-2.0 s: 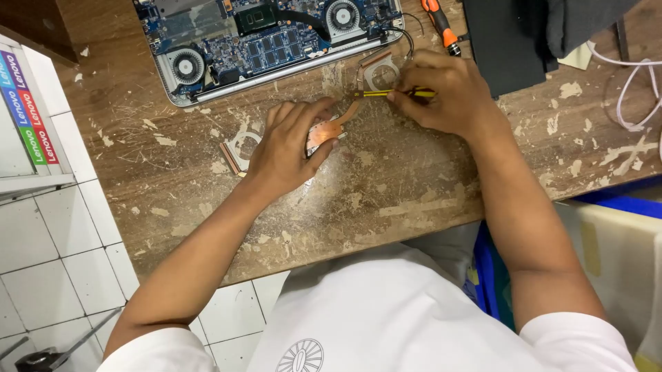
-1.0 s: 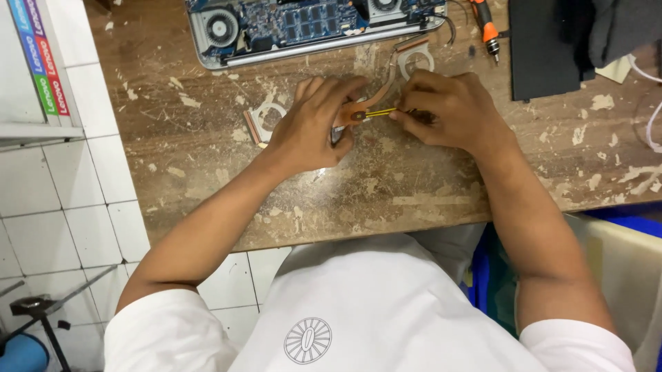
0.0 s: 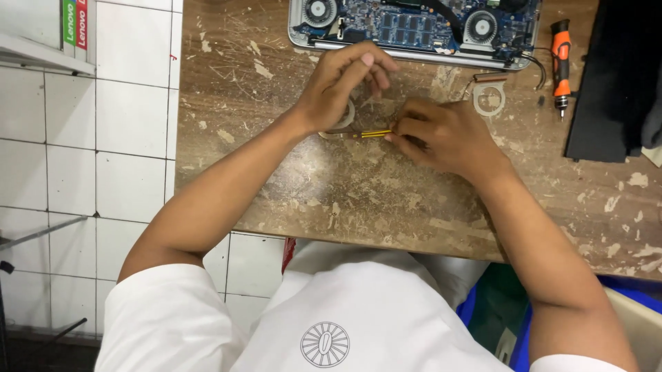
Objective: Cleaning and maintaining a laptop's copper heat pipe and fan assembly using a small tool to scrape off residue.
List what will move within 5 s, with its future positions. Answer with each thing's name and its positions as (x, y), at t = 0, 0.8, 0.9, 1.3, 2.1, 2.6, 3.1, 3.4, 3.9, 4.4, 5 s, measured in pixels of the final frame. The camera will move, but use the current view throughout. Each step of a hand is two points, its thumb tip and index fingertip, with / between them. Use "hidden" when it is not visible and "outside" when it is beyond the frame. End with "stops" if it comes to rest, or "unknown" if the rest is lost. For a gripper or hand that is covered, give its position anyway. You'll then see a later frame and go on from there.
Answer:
copper heat pipe assembly: (414, 128) (407, 157) (414, 148) (423, 135) (424, 133) (452, 148) (473, 148) (475, 152) stops
small yellow-handled brush tool: (391, 131) (355, 136) (359, 137) (384, 138) (406, 131) (432, 125) (456, 101) (437, 108) (439, 104) stops
left hand: (372, 60)/(393, 72) (366, 33)/(394, 50) (366, 35)/(392, 51) (374, 43)/(394, 55) (355, 56)/(366, 54) (388, 107)/(396, 85) (389, 128)/(406, 84) (393, 131)/(411, 80) (394, 132)/(412, 83) (393, 131)/(410, 81) (389, 138)/(406, 80)
right hand: (390, 132)/(402, 133) (357, 134)/(366, 139) (360, 135)/(370, 139) (382, 139)/(395, 139) (397, 140)/(404, 122) (431, 147)/(433, 124) (445, 113)/(457, 103) (437, 108)/(442, 106) (439, 105)/(443, 102) stops

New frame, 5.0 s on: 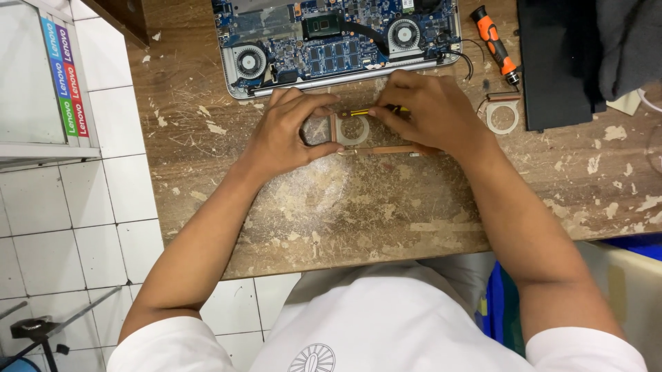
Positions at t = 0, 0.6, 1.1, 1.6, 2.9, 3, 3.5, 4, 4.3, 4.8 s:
small yellow-handled brush tool: (376, 111) (384, 110) (392, 113) (390, 114) (382, 110) (377, 111) (365, 121) (364, 138) (367, 145) (385, 136)
right hand: (373, 108)/(380, 107) (377, 109)/(383, 108) (385, 111)/(392, 113) (382, 113)/(389, 116) (377, 109)/(385, 107) (372, 110)/(379, 108) (372, 130)/(373, 128) (367, 146)/(372, 151) (374, 154)/(384, 161) (393, 134)/(386, 127)

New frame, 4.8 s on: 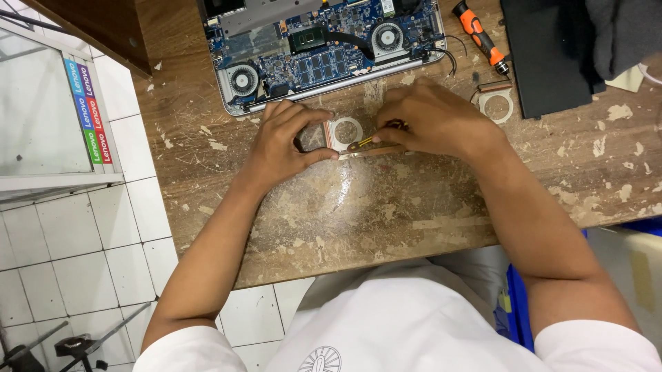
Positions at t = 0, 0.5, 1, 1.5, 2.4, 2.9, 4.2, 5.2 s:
small yellow-handled brush tool: (378, 137) (376, 112) (363, 122) (370, 136) (381, 104) (367, 116) (366, 144) (365, 124)
right hand: (384, 135)/(377, 129) (377, 111)/(383, 107) (368, 122)/(366, 118) (370, 136)/(369, 129) (380, 103)/(393, 101) (369, 118)/(370, 115) (363, 148)/(368, 139) (364, 127)/(370, 118)

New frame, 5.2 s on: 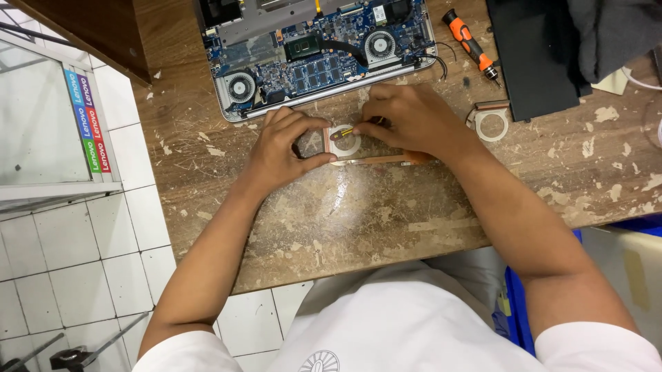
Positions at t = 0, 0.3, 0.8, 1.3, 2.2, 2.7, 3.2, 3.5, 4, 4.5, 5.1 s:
copper heat pipe assembly: (416, 155) (416, 155) (418, 154) (416, 155) (418, 153) (418, 155) (419, 154) (422, 155) (413, 153) (401, 180) (377, 185)
small yellow-handled brush tool: (360, 128) (360, 123) (372, 114) (361, 131) (374, 122) (368, 124) (377, 109) (377, 103) (376, 115) (369, 121) (370, 114)
left hand: (331, 159)/(327, 127) (331, 160)/(328, 128) (333, 164)/(328, 128) (334, 160)/(328, 127) (333, 161)/(327, 128) (333, 160)/(327, 127) (333, 163)/(324, 131) (337, 162)/(325, 126) (324, 137)/(326, 112) (323, 133)/(327, 113) (302, 116)/(312, 99)
right hand: (359, 131)/(365, 123) (361, 124)/(369, 118) (368, 115)/(380, 111) (359, 132)/(366, 127) (376, 124)/(382, 117) (369, 128)/(377, 123) (375, 116)/(385, 110) (370, 109)/(384, 105) (366, 118)/(381, 111) (367, 120)/(375, 113) (368, 115)/(382, 108)

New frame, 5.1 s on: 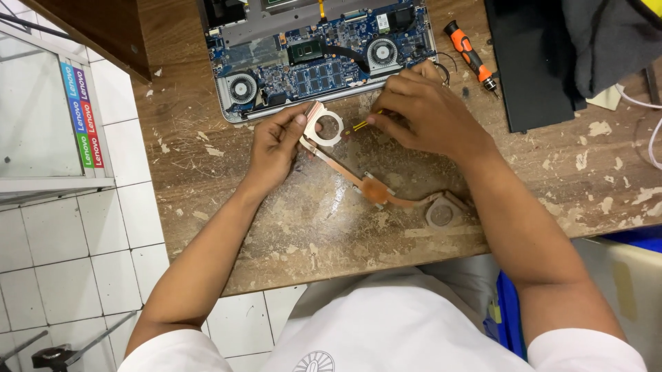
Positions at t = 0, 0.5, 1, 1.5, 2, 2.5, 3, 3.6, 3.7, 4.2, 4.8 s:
copper heat pipe assembly: (374, 191) (344, 214) (318, 224) (319, 228) stops
small yellow-handled brush tool: (370, 121) (359, 123) (356, 125) (357, 126) (335, 138) (337, 138) (363, 130) (374, 145) (371, 146) (347, 150) (342, 135)
left hand: (303, 120)/(313, 103) (296, 120)/(311, 113) (307, 116)/(323, 117) (304, 124)/(326, 127) (304, 122)/(317, 146) (305, 121)/(322, 149) (312, 131)/(331, 138) (317, 133)/(333, 131) (316, 132)/(334, 129) (315, 131)/(331, 125) (310, 128)/(330, 131)
right hand: (368, 121)/(382, 115) (360, 121)/(358, 112) (359, 128)/(357, 122) (357, 129)/(364, 127) (340, 140)/(346, 142) (342, 140)/(348, 141) (363, 132)/(367, 131) (376, 149)/(378, 145) (372, 151)/(374, 147) (349, 153)/(354, 151) (347, 139)/(351, 137)

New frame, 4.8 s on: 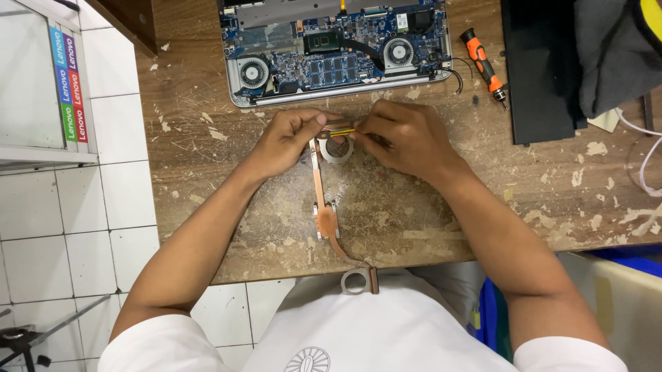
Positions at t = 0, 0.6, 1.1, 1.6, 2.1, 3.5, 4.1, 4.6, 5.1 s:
copper heat pipe assembly: (326, 221) (327, 222) (326, 222) (326, 220) (327, 216) (330, 192) (295, 187) (285, 183) (283, 183)
small yellow-handled brush tool: (353, 130) (362, 129) (384, 126) (377, 143) (359, 129) (368, 104) (364, 109) (361, 120) (365, 114)
left hand: (322, 120)/(341, 125) (325, 121)/(341, 120) (325, 121)/(341, 120) (319, 121)/(334, 118) (323, 117)/(339, 111) (326, 127)/(339, 101) (318, 120)/(332, 102) (317, 117)/(337, 110) (319, 113)/(338, 112)
right hand: (357, 135)/(362, 133) (364, 130)/(368, 130) (381, 131)/(387, 128) (377, 146)/(382, 143) (359, 133)/(366, 134) (371, 106)/(376, 105) (367, 113)/(373, 113) (366, 122)/(371, 124) (368, 119)/(375, 120)

